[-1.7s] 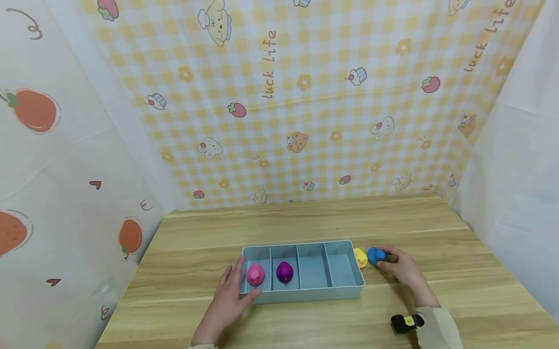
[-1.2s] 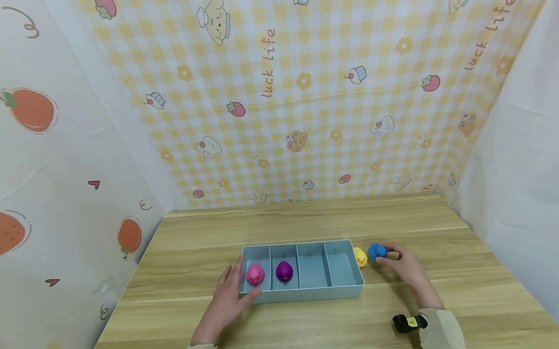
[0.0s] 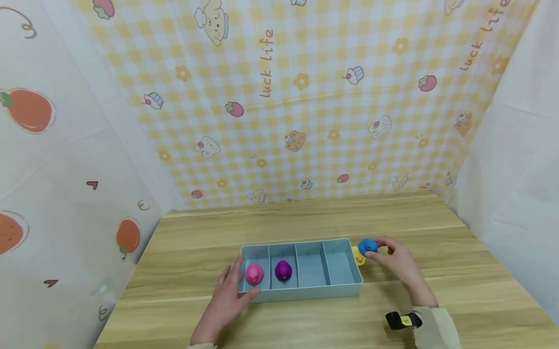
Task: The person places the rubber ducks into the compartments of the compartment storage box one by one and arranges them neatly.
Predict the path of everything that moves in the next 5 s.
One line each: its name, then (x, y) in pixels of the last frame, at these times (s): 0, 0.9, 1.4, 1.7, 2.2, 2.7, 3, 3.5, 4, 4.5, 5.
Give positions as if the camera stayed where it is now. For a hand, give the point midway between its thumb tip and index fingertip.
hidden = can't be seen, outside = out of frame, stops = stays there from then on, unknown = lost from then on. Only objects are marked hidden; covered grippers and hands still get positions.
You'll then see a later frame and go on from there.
blue rubber duck: (368, 247) (354, 248) (342, 252) (336, 253) (323, 255) (312, 258) (310, 260) (308, 265) (308, 269) stops
right hand: (366, 248) (352, 249) (339, 253) (332, 256) (320, 259) (309, 261) (306, 265) (304, 270) (304, 274) (305, 276) (305, 271)

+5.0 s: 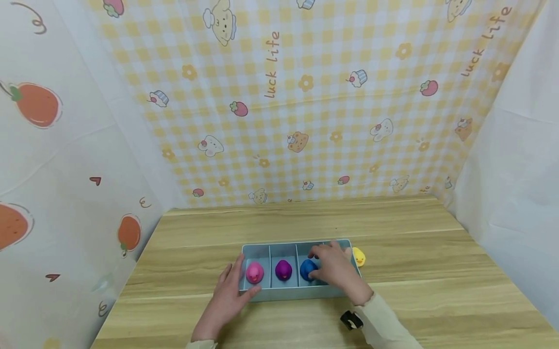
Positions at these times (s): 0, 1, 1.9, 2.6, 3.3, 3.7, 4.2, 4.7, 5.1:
yellow rubber duck: (359, 257) (359, 257) (359, 257) (359, 257) (359, 255) (359, 255) (360, 253) (362, 247) (361, 244)
right hand: (306, 270) (319, 261) (348, 251) (357, 252) (355, 257) (354, 259) (355, 257) (360, 250) (359, 247)

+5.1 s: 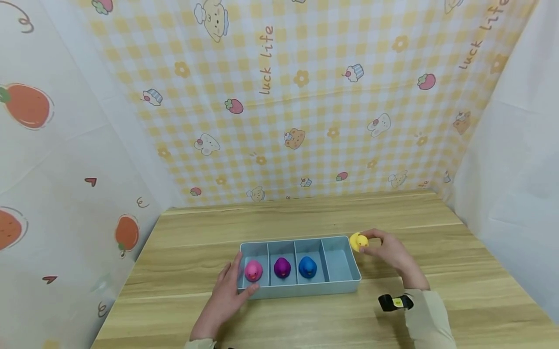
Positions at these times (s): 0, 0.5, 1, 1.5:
yellow rubber duck: (359, 241) (353, 244) (342, 250) (336, 258)
right hand: (357, 244) (351, 246) (341, 254) (335, 263)

